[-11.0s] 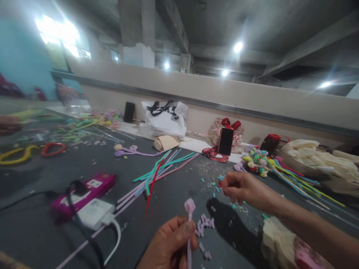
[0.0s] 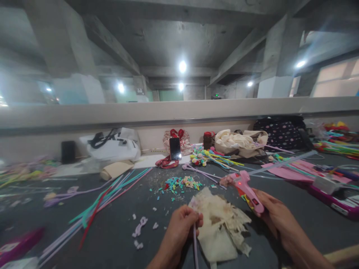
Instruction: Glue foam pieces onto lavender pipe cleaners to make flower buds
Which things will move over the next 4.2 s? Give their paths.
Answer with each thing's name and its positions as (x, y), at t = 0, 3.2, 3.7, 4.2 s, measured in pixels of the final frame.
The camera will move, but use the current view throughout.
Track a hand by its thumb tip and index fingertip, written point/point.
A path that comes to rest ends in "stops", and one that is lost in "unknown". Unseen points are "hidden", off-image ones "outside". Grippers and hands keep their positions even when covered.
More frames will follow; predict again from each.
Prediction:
lavender pipe cleaner with foam bud: (195, 230) (192, 223) (181, 216) (180, 220)
pink hot glue gun: (243, 188) hidden hidden (208, 225)
left hand: (200, 212)/(197, 218) (194, 209)/(193, 219) (182, 202)/(184, 212) (184, 214)/(184, 223)

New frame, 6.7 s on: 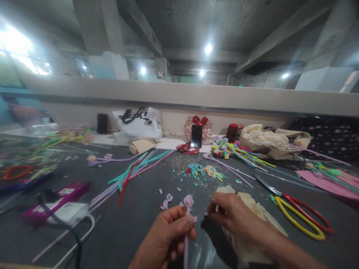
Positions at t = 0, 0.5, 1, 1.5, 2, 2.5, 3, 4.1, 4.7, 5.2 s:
lavender pipe cleaner with foam bud: (187, 228) (169, 226) (154, 219) (172, 212) (189, 207) (188, 209) (185, 207) (185, 208) (188, 210) (189, 214)
small lavender foam piece: (206, 213) (209, 206) hidden hidden hidden hidden hidden hidden hidden hidden
left hand: (195, 217)/(190, 227) (179, 210)/(174, 215) (162, 203)/(158, 202) (176, 195)/(177, 199) (189, 188)/(189, 192) (189, 193)/(188, 194) (184, 191)/(186, 191) (189, 196)/(186, 201) (193, 201)/(192, 208) (195, 206)/(196, 214)
right hand: (217, 216)/(211, 218) (216, 208)/(211, 208) (215, 204)/(216, 205) (204, 196)/(198, 198) (198, 196)/(191, 198) (209, 188)/(205, 188) (210, 187)/(205, 188) (194, 199)/(192, 203) (196, 198)/(195, 202) (206, 191)/(206, 195)

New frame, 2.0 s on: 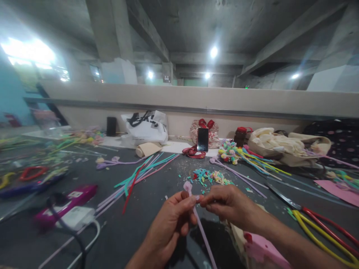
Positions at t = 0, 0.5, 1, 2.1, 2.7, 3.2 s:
lavender pipe cleaner with foam bud: (198, 220) (196, 221) (193, 218) (194, 220) (197, 222) (198, 227)
left hand: (198, 197)/(198, 201) (198, 203)/(197, 204) (193, 200)/(195, 201) (198, 207)/(195, 212) (203, 212)/(201, 220) (205, 218)/(206, 227)
right hand: (208, 207)/(200, 209) (219, 198)/(214, 198) (220, 197)/(215, 197) (204, 210)/(202, 215) (205, 209)/(205, 214) (217, 202)/(217, 207)

